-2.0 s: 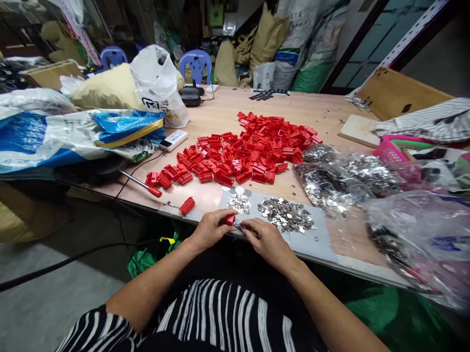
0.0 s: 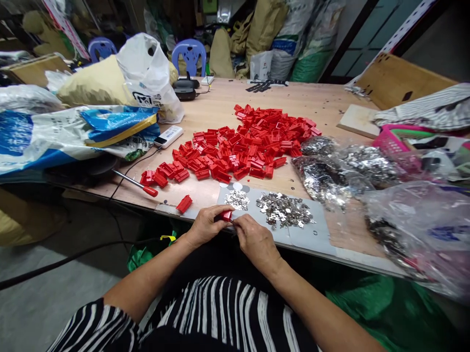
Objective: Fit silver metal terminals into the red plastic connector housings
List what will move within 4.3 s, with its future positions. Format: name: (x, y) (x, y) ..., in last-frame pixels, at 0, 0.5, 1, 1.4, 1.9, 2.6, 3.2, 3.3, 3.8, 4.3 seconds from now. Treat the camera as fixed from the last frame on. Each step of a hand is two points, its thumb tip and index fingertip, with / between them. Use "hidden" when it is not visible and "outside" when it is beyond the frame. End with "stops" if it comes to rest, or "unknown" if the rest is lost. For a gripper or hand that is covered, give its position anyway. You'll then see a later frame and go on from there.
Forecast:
red plastic connector housing: (226, 215) (224, 214) (229, 222) (224, 220) (219, 217) (200, 201) (194, 194) stops
red plastic connector housing: hidden hidden hidden hidden hidden (226, 180) (230, 223) (233, 227) (235, 229) (231, 226)
small yellow-handled screwdriver: (236, 224) (245, 221) (242, 226) (238, 224) hidden hidden (249, 237) (257, 237) (277, 226) (276, 230)
left hand: (231, 223)/(236, 210) (229, 215)/(226, 205) (226, 213)/(231, 215) (219, 211)/(225, 212) (215, 210)/(215, 212) (209, 210)/(204, 195) (234, 231)/(233, 213) (236, 233)/(234, 216) (237, 228)/(236, 217) (233, 224)/(231, 211)
right hand: (238, 225)/(233, 225) (245, 225)/(237, 215) (240, 228)/(229, 213) (235, 226)/(224, 212) (230, 207)/(223, 205) (234, 188)/(230, 181) (241, 237)/(233, 226) (253, 237)/(246, 229) (274, 226)/(276, 229) (274, 232)/(269, 226)

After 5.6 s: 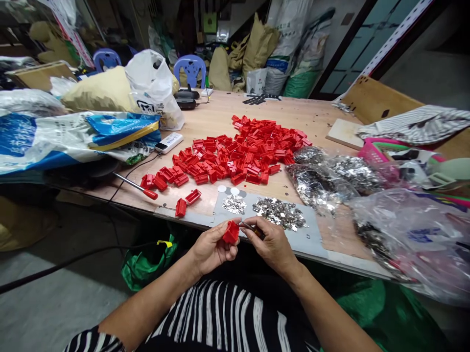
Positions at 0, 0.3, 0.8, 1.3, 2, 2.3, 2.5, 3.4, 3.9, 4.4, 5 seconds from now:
red plastic connector housing: (231, 233) (232, 235) (233, 239) (236, 246) (233, 237) (235, 243) (230, 237) (222, 224) stops
small yellow-handled screwdriver: (252, 228) (252, 233) (252, 233) (253, 233) (255, 231) (256, 236) (252, 234) (251, 207) (248, 216) (249, 220) (245, 225)
left hand: (228, 224)/(239, 221) (231, 226)/(242, 224) (233, 228)/(244, 226) (238, 233)/(244, 224) (239, 244)/(242, 229) (238, 252)/(239, 236) (233, 244)/(233, 230) (228, 230)/(223, 219) (226, 224)/(225, 209) stops
right hand: (245, 228)/(242, 227) (246, 233)/(239, 232) (246, 233)/(238, 231) (241, 237)/(250, 238) (243, 232)/(245, 231) (246, 243)/(243, 235) (242, 235)/(240, 229) (244, 206)/(244, 207) (238, 217)/(236, 218) (240, 218)/(240, 222) (237, 227)/(234, 226)

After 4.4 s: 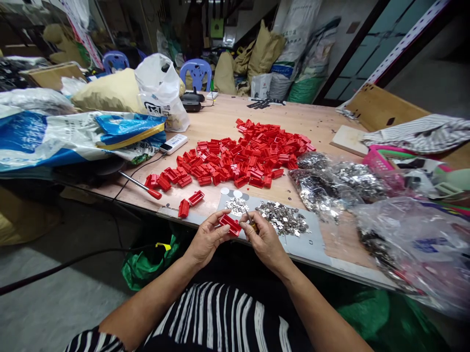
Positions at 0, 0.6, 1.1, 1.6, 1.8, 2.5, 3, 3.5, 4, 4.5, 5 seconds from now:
red plastic connector housing: (230, 225) (228, 224) (218, 220) (219, 220) (219, 220) (219, 221) (223, 225) (213, 221) (204, 208) stops
small yellow-handled screwdriver: (252, 223) (248, 228) (238, 228) (232, 230) (232, 231) (237, 228) (236, 228) (242, 205) hidden hidden hidden
left hand: (231, 226)/(231, 211) (229, 225)/(230, 209) (223, 227)/(226, 212) (224, 227)/(230, 212) (223, 228)/(230, 213) (223, 222)/(219, 215) (220, 218)/(225, 219) (216, 215)/(212, 216) (213, 214)/(207, 198) (235, 224)/(237, 208) (236, 230)/(231, 219)
right hand: (243, 221)/(243, 225) (240, 230)/(237, 228) (238, 230)/(231, 222) (234, 230)/(227, 229) (233, 230)/(227, 229) (237, 228)/(230, 217) (234, 230)/(225, 219) (239, 206)/(233, 202) (236, 191)/(233, 184) (240, 223)/(229, 215) (260, 231)/(257, 230)

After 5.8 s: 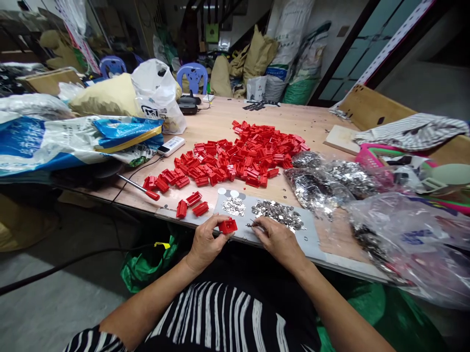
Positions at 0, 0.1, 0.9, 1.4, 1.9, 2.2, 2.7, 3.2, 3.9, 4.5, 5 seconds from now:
red plastic connector housing: (228, 226) (228, 228) (230, 229) (235, 238) (235, 248) (229, 237) (220, 225) (218, 221) (222, 218) (225, 222) (225, 222)
small yellow-handled screwdriver: (256, 227) (256, 227) (248, 225) (253, 229) (251, 240) (247, 235) (244, 208) (244, 205) (242, 224) (246, 224) (239, 231)
left hand: (232, 231)/(231, 221) (232, 232)/(232, 221) (234, 232)/(235, 222) (240, 242)/(241, 231) (240, 256)/(240, 242) (234, 246)/(230, 233) (225, 230)/(220, 220) (224, 225)/(218, 217) (224, 222)/(224, 203) (231, 230)/(229, 210) (231, 229)/(235, 215)
right hand: (255, 228)/(252, 227) (253, 227)/(250, 227) (243, 226)/(238, 226) (240, 233)/(247, 232) (243, 245)/(246, 241) (239, 237)/(239, 236) (241, 209)/(240, 207) (242, 207)/(241, 207) (236, 224)/(231, 227) (244, 226)/(236, 221) (241, 231)/(235, 229)

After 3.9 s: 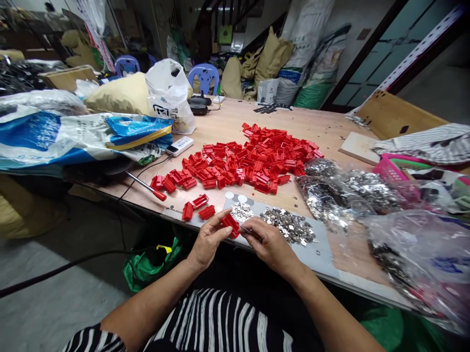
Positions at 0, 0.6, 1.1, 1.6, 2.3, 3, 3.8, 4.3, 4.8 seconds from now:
small yellow-handled screwdriver: (250, 233) (255, 232) (246, 239) stops
left hand: (232, 229)/(232, 209) (238, 238)/(237, 216) (238, 237)/(243, 222) (236, 236)/(243, 223) (236, 236)/(239, 223) (235, 238)/(241, 225) (233, 236)/(241, 224) (237, 239)/(240, 223) (238, 240)/(241, 225)

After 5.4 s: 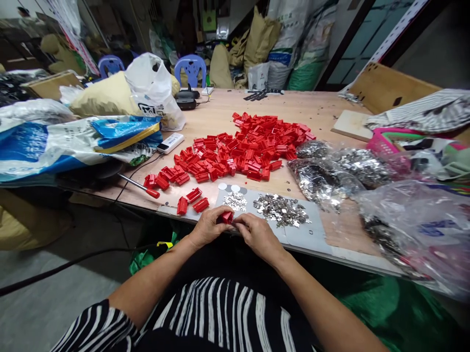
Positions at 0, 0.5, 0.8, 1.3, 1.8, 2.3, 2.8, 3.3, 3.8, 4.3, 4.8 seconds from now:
red plastic connector housing: (226, 217) (226, 216) (226, 216) (224, 217) (226, 220) (226, 223) (202, 205) hidden hidden hidden (194, 201)
red plastic connector housing: hidden hidden hidden hidden hidden hidden hidden hidden hidden (223, 183) (228, 215)
small yellow-handled screwdriver: (238, 226) (238, 227) (242, 225) (247, 222) (240, 223) hidden hidden hidden hidden hidden hidden
left hand: (233, 226)/(233, 213) (233, 227)/(234, 213) (233, 226)/(233, 212) (236, 225)/(232, 212) (224, 208)/(232, 213) (225, 210)/(229, 216) (211, 211)/(211, 212) (210, 200)/(208, 192) (212, 176)/(219, 170) (224, 188)/(221, 181) (230, 218)/(223, 208)
right hand: (239, 224)/(233, 225) (240, 225)/(235, 226) (237, 224)/(233, 224) (246, 223)/(240, 220) (239, 227)/(230, 213) (238, 222)/(229, 219) (241, 216)/(233, 213) (246, 213)/(238, 212) (278, 211)/(276, 210) (267, 213)/(261, 208) (262, 207)/(260, 207)

